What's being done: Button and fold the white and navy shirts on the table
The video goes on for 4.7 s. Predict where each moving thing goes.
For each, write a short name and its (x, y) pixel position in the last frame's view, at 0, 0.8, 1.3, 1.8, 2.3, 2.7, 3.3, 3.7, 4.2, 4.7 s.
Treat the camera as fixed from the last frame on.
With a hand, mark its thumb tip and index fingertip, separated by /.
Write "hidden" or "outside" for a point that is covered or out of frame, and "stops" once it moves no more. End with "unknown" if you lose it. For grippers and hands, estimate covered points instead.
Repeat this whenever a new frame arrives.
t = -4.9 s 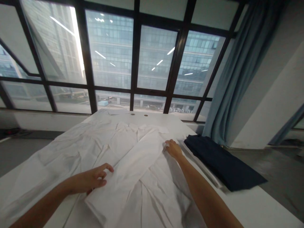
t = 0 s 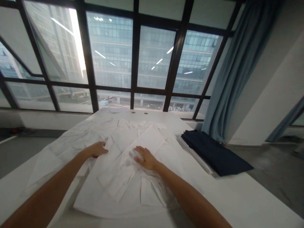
white shirt: (131, 163) (144, 161) (145, 163) (139, 162) (140, 164) (141, 162) (141, 164) (142, 160) (141, 153) (145, 154)
left hand: (108, 151)/(106, 148) (138, 156)/(136, 151) (135, 166)/(136, 156) (135, 165)/(136, 157) (133, 183)/(136, 174) (138, 178)/(136, 178) (137, 199)/(143, 172) (136, 149)/(137, 145) (137, 150)/(138, 143) (141, 151)/(145, 144)
right hand: (135, 159)/(134, 150) (172, 151)/(174, 149) (181, 164)/(180, 161) (146, 175)/(140, 174) (141, 187)/(142, 176) (150, 181)/(143, 171) (148, 207)/(145, 202) (152, 139)/(150, 138) (145, 134)/(145, 129) (151, 126)/(150, 127)

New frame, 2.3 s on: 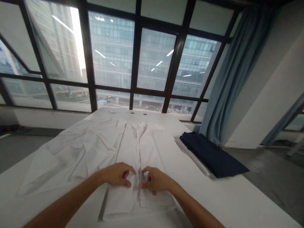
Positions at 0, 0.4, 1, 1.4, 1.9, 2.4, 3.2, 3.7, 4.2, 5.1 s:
white shirt: (139, 165) (140, 163) (140, 164) (141, 161) (140, 154) (143, 155) (142, 156) (139, 154) (139, 147) (141, 164)
left hand: (132, 184)/(135, 175) (137, 179)/(135, 179) (136, 200)/(142, 173) (135, 150)/(136, 146) (136, 151)/(137, 144) (140, 151)/(144, 145) (137, 144)/(139, 141) (130, 123)/(129, 125) (131, 116)/(128, 114) (116, 184)/(127, 174)
right hand: (139, 188)/(140, 177) (149, 182)/(142, 171) (147, 209)/(143, 203) (151, 140)/(149, 139) (144, 135)/(144, 129) (150, 127)/(149, 128) (149, 127)/(151, 127) (151, 129)/(151, 130) unknown

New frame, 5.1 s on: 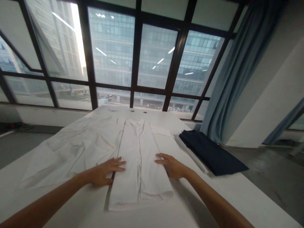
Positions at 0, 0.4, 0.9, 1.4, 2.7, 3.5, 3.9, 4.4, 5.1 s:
white shirt: (139, 161) (142, 161) (136, 140) (136, 141) (141, 163) (140, 157) (140, 159) (142, 161) (145, 161)
left hand: (114, 180)/(124, 170) (113, 165)/(121, 165) (128, 124)/(126, 128) (126, 128)/(124, 128) (132, 162)/(133, 163) (128, 141)/(128, 137) (126, 138)/(127, 136) (136, 154)/(138, 146) (131, 147)/(134, 144)
right hand: (165, 174)/(155, 162) (169, 171)/(161, 164) (148, 127)/(149, 131) (150, 132)/(152, 128) (160, 161)/(160, 155) (151, 142)/(151, 139) (154, 139)/(153, 138) (146, 143)/(148, 137) (158, 146)/(159, 144)

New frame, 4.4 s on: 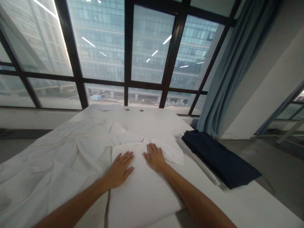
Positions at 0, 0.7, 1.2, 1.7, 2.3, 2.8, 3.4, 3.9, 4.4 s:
white shirt: (142, 181) (145, 183) (190, 165) (222, 152) (219, 155) stops
white shirt: (62, 161) (62, 161) (62, 161) (62, 161) (59, 167) (128, 165) (130, 171) (133, 179) (132, 179)
left hand: (133, 168)/(136, 157) (127, 161)/(130, 156) (127, 162)/(128, 159) (128, 164)/(129, 160) (103, 166)/(98, 156) (154, 175)/(157, 171) (113, 158)/(115, 151) (120, 198)/(119, 184) (91, 191)/(90, 185)
right hand: (145, 152)/(147, 144) (161, 158)/(160, 154) unknown

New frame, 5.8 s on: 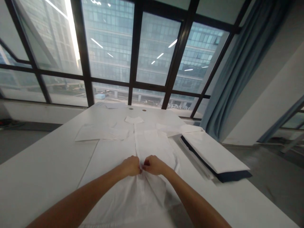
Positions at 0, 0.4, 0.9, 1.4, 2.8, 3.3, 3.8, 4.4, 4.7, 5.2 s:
white shirt: (138, 161) (138, 161) (138, 163) (138, 163) (138, 165) (138, 164) (138, 163) (138, 163) (139, 163) (138, 169)
left hand: (141, 171)/(138, 172) (143, 165)/(138, 172) (143, 166)/(138, 173) (142, 166)/(139, 172) (138, 170)/(137, 172) (139, 168)/(139, 170) (138, 170)/(138, 166) (139, 170)/(137, 166) (139, 170)/(138, 168) (138, 209)/(136, 198)
right hand: (144, 168)/(145, 171) (143, 165)/(142, 169) (143, 166)/(144, 172) (142, 169)/(141, 171) (141, 172)/(140, 173) (141, 171)/(140, 173) (141, 172)/(140, 173) (141, 170)/(141, 174) (143, 170)/(142, 176) (168, 181)/(176, 184)

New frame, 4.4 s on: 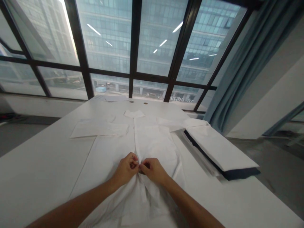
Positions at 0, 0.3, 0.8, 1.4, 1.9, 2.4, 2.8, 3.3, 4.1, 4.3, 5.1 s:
white shirt: (138, 160) (139, 159) (137, 166) (136, 183) (136, 169) (137, 167) (137, 163) stops
left hand: (139, 167)/(137, 162) (139, 167)/(138, 165) (137, 208)/(136, 196) outside (112, 134)/(111, 129) (71, 116)/(73, 113) (132, 144)/(133, 147) (137, 148)/(134, 151) (138, 146)/(136, 150) (138, 145)/(136, 150) (136, 145)/(136, 147)
right hand: (142, 166)/(141, 171) (143, 167)/(142, 172) (170, 178)/(178, 182) (174, 202)/(168, 185) (157, 148)/(157, 143) (163, 140)/(163, 141) (134, 148)/(139, 147) (140, 148)/(140, 150) (140, 145)/(140, 148) (139, 147)/(139, 147) (140, 146)/(140, 151)

